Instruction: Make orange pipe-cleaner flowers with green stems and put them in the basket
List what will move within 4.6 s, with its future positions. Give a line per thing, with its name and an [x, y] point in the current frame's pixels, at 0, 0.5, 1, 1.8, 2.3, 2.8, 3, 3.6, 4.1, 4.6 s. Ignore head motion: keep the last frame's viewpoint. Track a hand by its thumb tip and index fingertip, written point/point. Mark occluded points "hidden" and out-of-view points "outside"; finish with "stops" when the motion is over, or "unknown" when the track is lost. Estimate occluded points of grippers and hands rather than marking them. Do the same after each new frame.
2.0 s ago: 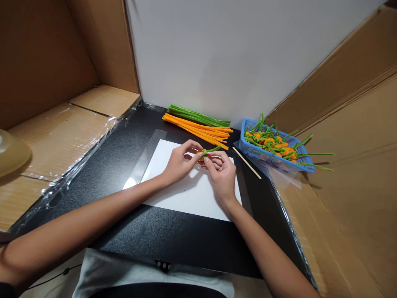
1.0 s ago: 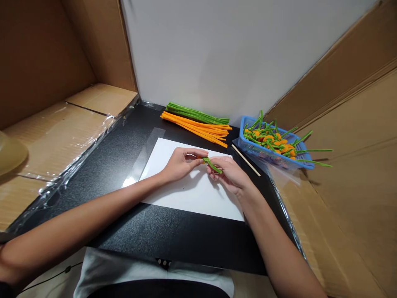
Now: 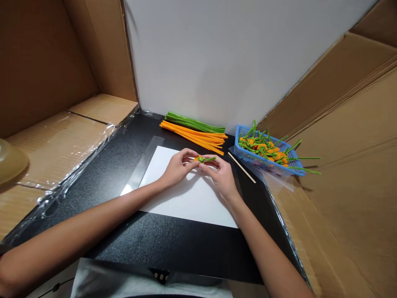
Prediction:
orange pipe-cleaner flower with green stem: [203, 160] [204, 165] [204, 161] [206, 159] [250, 140] hidden hidden hidden hidden hidden
orange pipe cleaner: hidden hidden hidden hidden [204, 145] [198, 144] [197, 147] [204, 157] [173, 160] [198, 119]
orange pipe cleaner: hidden hidden hidden hidden [204, 143] [199, 145] [199, 148] [207, 159] [176, 159] [219, 128]
left hand: [202, 162]/[198, 157] [201, 165]/[201, 161] [200, 163]/[199, 158] [204, 163]/[202, 158] [183, 139]/[185, 139] [184, 140]/[185, 137] [183, 139]/[182, 135] [183, 136]/[189, 130] [215, 152]/[208, 163] [204, 119]/[205, 129]
right hand: [200, 164]/[202, 159] [199, 166]/[198, 162] [202, 164]/[200, 162] [202, 161]/[202, 157] [249, 140]/[249, 132] [213, 151]/[211, 153] [215, 155]/[213, 159] [226, 168]/[225, 173] [224, 152]/[226, 151] [227, 104]/[220, 109]

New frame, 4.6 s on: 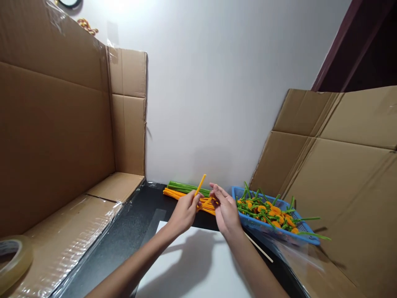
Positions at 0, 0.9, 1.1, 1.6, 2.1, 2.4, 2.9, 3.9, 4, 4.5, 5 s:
orange pipe cleaner: [196, 193] [195, 200] [194, 203] [188, 204] [155, 208] [155, 202] [148, 204] [153, 201] [160, 197] [151, 211] [156, 200]
orange pipe cleaner: [214, 201] [236, 234] [232, 234] [232, 231] [243, 258] [250, 266] [276, 253] [234, 241] [232, 244] [233, 216] [226, 208]
left hand: [200, 193]/[203, 201] [212, 194]/[217, 195] [219, 200]/[219, 189] [218, 199]/[218, 195] [205, 193]/[209, 198] [206, 200]/[214, 202] [201, 197]/[205, 205] [202, 203]/[214, 206] [201, 209]/[214, 208] [204, 201]/[205, 212] [201, 198]/[203, 205]
right hand: [214, 185]/[212, 185] [222, 191]/[222, 188] [220, 193]/[219, 194] [223, 195]/[219, 201] [214, 198]/[216, 188] [213, 200]/[211, 209] [211, 203]/[207, 211] [212, 204]/[212, 213] [212, 205]/[212, 217] [214, 206]/[209, 214] [211, 205]/[207, 200]

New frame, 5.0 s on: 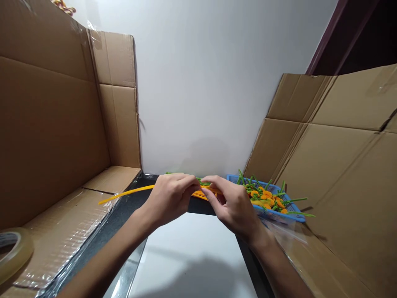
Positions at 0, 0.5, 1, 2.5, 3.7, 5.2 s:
orange pipe cleaner: [149, 188] [155, 187] [159, 189] [120, 208] [137, 176] [336, 191]
orange pipe cleaner: [217, 192] [242, 234] [238, 237] [180, 209] [176, 180] [250, 233]
wooden stick: hidden hidden hidden hidden [238, 207] [231, 171]
left hand: [193, 184]/[195, 190] [194, 190]/[202, 200] [198, 199]/[204, 199] [208, 188]/[208, 192] [206, 213]/[201, 222] [202, 182]/[200, 181]
right hand: [203, 189]/[199, 186] [201, 194]/[206, 206] [201, 195]/[205, 204] [216, 193]/[211, 190] [187, 225]/[196, 228] [205, 194]/[199, 190]

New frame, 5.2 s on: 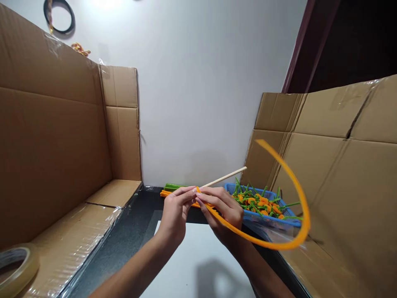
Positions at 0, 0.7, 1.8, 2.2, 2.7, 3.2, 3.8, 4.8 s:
orange pipe cleaner: [299, 190] [342, 293] [316, 275] [317, 273] [300, 292] [304, 167] [268, 212] [300, 281]
orange pipe cleaner: [239, 233] [264, 220] [256, 206] [245, 202] [242, 217] [228, 158] [235, 190] [250, 203]
wooden stick: [220, 179] [217, 171] [223, 171] [218, 227] [214, 180] [211, 171] [219, 183] [220, 185]
left hand: [198, 190]/[196, 189] [197, 191]/[196, 187] [204, 188]/[207, 195] [193, 209]/[196, 219] [197, 191]/[195, 205] [199, 186]/[196, 202] [201, 191]/[198, 201] [203, 190]/[203, 207]
right hand: [201, 200]/[195, 196] [205, 193]/[207, 190] [211, 188]/[207, 188] [203, 204]/[202, 207] [206, 188]/[205, 189] [202, 187]/[202, 190] [203, 189]/[203, 188] [203, 192]/[199, 195]

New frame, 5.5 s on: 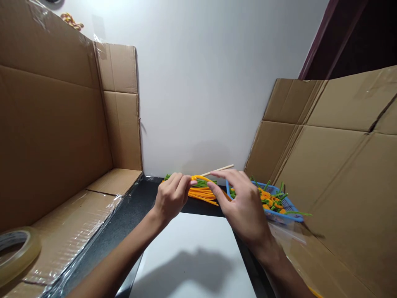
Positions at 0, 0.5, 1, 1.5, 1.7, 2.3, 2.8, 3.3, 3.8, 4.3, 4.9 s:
orange pipe cleaner: [303, 282] [297, 280] [295, 283] [272, 270] [264, 266] [243, 255] [304, 255] [242, 231] [239, 225] [252, 237] [253, 250]
orange pipe cleaner: [203, 179] [223, 199] [200, 182] [205, 198] [204, 213] [196, 181] [202, 206] [205, 215] [205, 188] [197, 174] [197, 176]
wooden stick: [212, 172] [220, 176] [222, 178] [244, 223] [230, 252] [215, 179] [213, 220] [227, 249] [227, 204] [216, 176] [214, 176]
left hand: [193, 181]/[190, 186] [197, 186]/[201, 187] [195, 174]/[196, 194] [207, 183]/[192, 202] [208, 203]/[194, 218] [188, 173]/[184, 190] [195, 198]/[190, 208] [208, 204]/[196, 219] [198, 177]/[188, 195] [189, 170]/[186, 185] [191, 174]/[188, 186]
right hand: [210, 184]/[207, 176] [205, 186]/[198, 182] [202, 184]/[205, 182] [205, 201]/[207, 204] [205, 211]/[210, 214] [195, 189]/[195, 199] [206, 202]/[212, 213] [209, 198]/[212, 210] [204, 192]/[203, 208] [201, 197]/[201, 215] [203, 197]/[204, 213]

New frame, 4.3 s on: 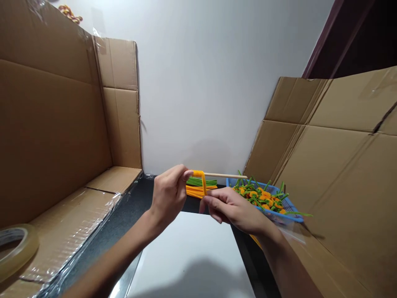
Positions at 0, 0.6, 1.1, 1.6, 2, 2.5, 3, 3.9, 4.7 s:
orange pipe cleaner: [253, 238] [254, 251] [214, 195] [244, 212] [235, 228] [288, 230] [206, 173] [213, 174] [208, 182]
orange pipe cleaner: [198, 173] [198, 175] [200, 182] [201, 200] [198, 173] [199, 197] [194, 171] [199, 174] [192, 182]
wooden stick: [217, 175] [215, 175] [211, 186] [220, 210] [217, 175] [212, 203] [217, 171] [223, 175] [222, 182]
left hand: [189, 169]/[186, 184] [191, 173]/[188, 184] [193, 181]/[187, 189] [196, 192]/[184, 202] [190, 169]/[184, 185] [191, 188]/[183, 198] [188, 165]/[184, 187] [192, 170]/[189, 189] [180, 178]/[187, 185]
right hand: [202, 196]/[201, 214] [204, 196]/[204, 212] [214, 193]/[214, 209] [217, 194]/[221, 208] [204, 186]/[204, 200] [211, 197]/[209, 206] [209, 181]/[206, 178] [228, 179]/[217, 171] [225, 198]/[220, 180]

